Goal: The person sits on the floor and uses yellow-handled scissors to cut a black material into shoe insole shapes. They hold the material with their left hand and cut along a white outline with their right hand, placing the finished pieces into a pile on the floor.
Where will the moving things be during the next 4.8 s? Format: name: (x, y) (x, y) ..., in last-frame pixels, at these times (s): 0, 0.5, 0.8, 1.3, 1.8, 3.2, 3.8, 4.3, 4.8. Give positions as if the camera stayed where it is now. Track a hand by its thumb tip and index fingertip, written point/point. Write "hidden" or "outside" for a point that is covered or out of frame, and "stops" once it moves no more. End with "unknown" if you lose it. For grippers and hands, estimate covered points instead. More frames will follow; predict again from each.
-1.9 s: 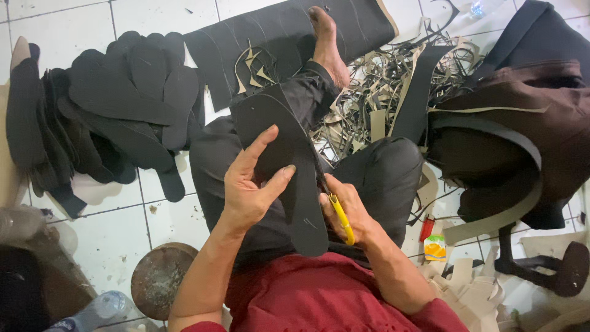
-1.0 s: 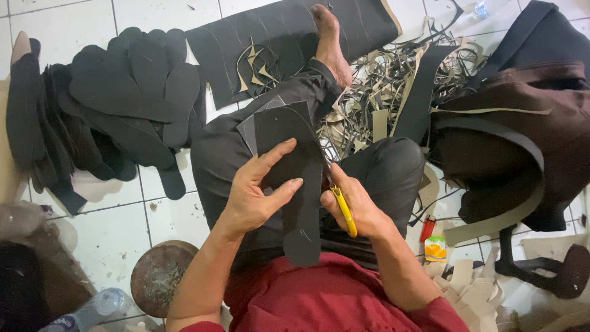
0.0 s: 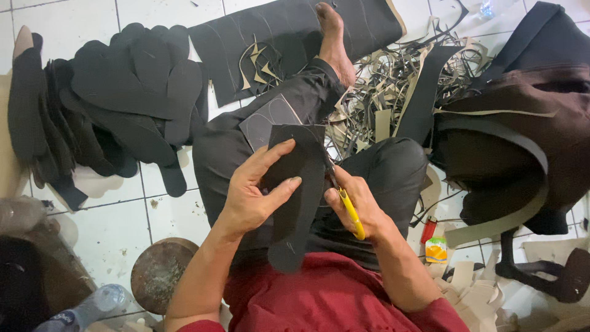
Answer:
yellow-handled scissors: (341, 190) (341, 186) (345, 188) (349, 191) (357, 187) (329, 194) (335, 194) (342, 196) (343, 197)
black insole piece: (297, 194) (293, 198) (286, 201) (270, 205) (262, 217) (242, 138) (241, 132) (233, 123) (224, 117)
left hand: (297, 182)/(291, 145) (299, 185)/(300, 151) (294, 187)/(298, 152) (283, 191)/(294, 156) (283, 203)/(300, 187) (305, 160)/(281, 134) (302, 162)/(280, 134) (297, 165)/(280, 134) (285, 166)/(274, 135)
right hand: (329, 190)/(321, 185) (328, 190)/(325, 184) (333, 189)/(333, 192) (337, 192)/(346, 197) (345, 194)/(350, 197) (311, 197)/(298, 183) (324, 192)/(315, 195) (330, 195)/(330, 201) (332, 197)/(339, 204)

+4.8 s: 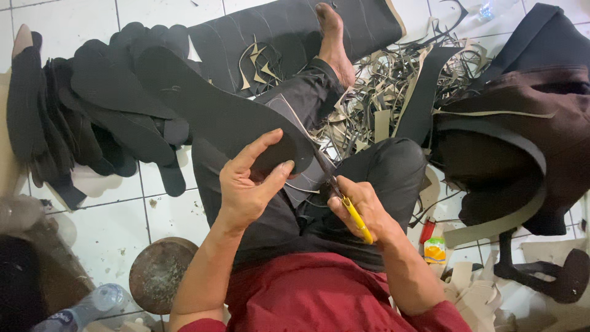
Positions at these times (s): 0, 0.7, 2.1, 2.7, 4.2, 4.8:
yellow-handled scissors: (343, 198) (344, 196) (359, 167) (359, 166) (330, 201) (335, 204)
black insole piece: (226, 117) (228, 120) (150, 107) stops
black sheet with two white insole outlines: (284, 111) (284, 111) (284, 111) (291, 142) (284, 84) (294, 89)
left hand: (286, 167)/(275, 136) (291, 173)/(286, 143) (165, 148)/(119, 135) (303, 188)/(296, 172) (294, 143)/(276, 108) (296, 150)/(280, 118)
right hand: (332, 198)/(339, 204) (332, 196)/(333, 202) (355, 160)/(343, 176) (355, 161)/(344, 176) (321, 208)/(319, 205) (327, 204)/(331, 213)

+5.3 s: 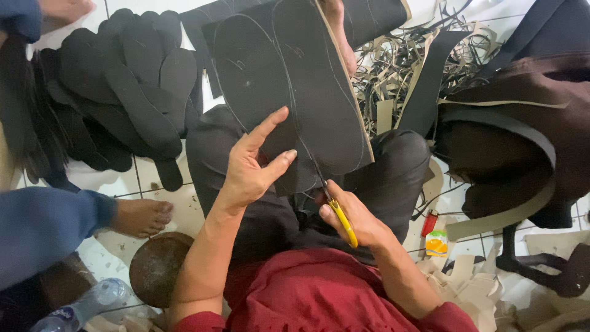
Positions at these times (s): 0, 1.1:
black sheet with two white insole outlines: (290, 95) (295, 109)

